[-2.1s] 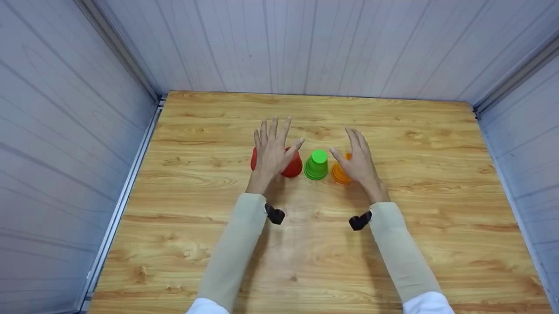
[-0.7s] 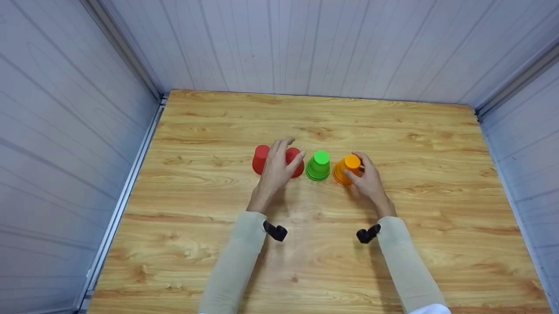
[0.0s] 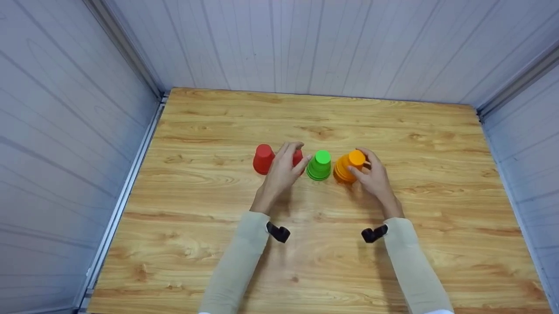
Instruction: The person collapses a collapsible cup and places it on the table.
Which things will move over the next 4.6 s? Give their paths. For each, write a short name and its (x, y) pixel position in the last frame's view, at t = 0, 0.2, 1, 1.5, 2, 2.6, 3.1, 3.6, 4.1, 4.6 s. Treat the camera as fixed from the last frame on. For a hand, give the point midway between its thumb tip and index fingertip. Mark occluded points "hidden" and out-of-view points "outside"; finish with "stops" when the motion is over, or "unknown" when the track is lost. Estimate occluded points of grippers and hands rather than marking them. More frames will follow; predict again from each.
orange collapsible cup: (349, 167) (350, 165) (333, 163) (324, 166) (322, 165) (321, 168) (321, 172) stops
left hand: (305, 149) (306, 151) (312, 156) (312, 155) (309, 152) (307, 153) (311, 159) (310, 162) (309, 164) (306, 166)
right hand: (350, 156) (350, 154) (333, 156) (325, 160) (323, 160) (334, 150) (327, 159) (326, 161) (325, 165) (326, 166)

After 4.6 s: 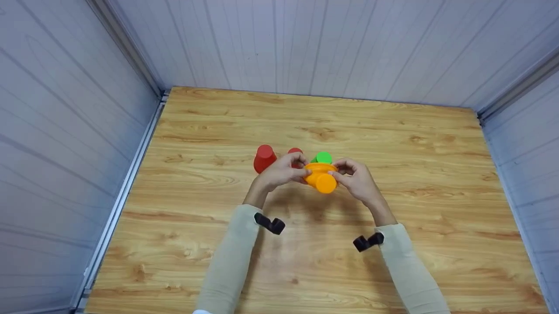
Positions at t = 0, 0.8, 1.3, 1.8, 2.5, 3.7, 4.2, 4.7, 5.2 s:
orange collapsible cup: (322, 177) (322, 175) (320, 174) (320, 174) (322, 171) (322, 163) stops

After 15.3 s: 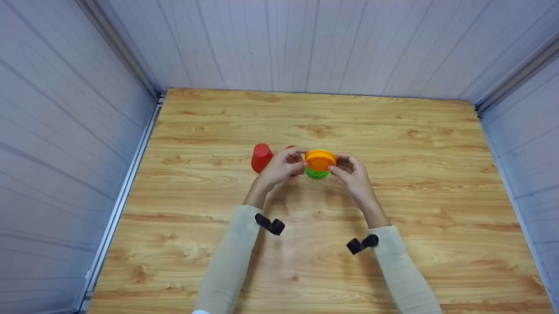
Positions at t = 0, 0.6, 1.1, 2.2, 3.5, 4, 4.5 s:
orange collapsible cup: (320, 160) (321, 161) (319, 161) (335, 161) (360, 171) stops
left hand: (306, 157) (308, 154) (306, 153) (321, 156) (345, 167) (346, 172) (343, 173)
right hand: (328, 160) (328, 161) (329, 161) (343, 157) (368, 166) stops

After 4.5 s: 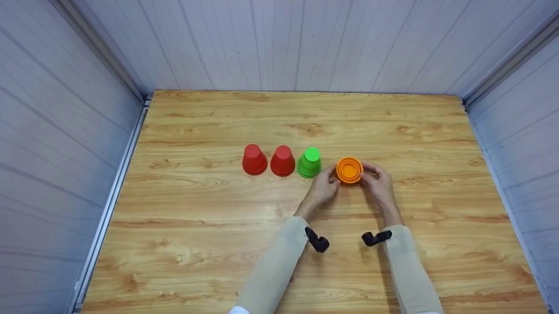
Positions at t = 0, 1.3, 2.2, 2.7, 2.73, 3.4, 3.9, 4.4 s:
left hand: (335, 171) (334, 173) (335, 173) (335, 177) (334, 178) (314, 178) (303, 177) (301, 180)
right hand: (358, 166) (358, 168) (357, 168) (359, 167) (359, 167) (344, 160) (326, 161) (313, 160)

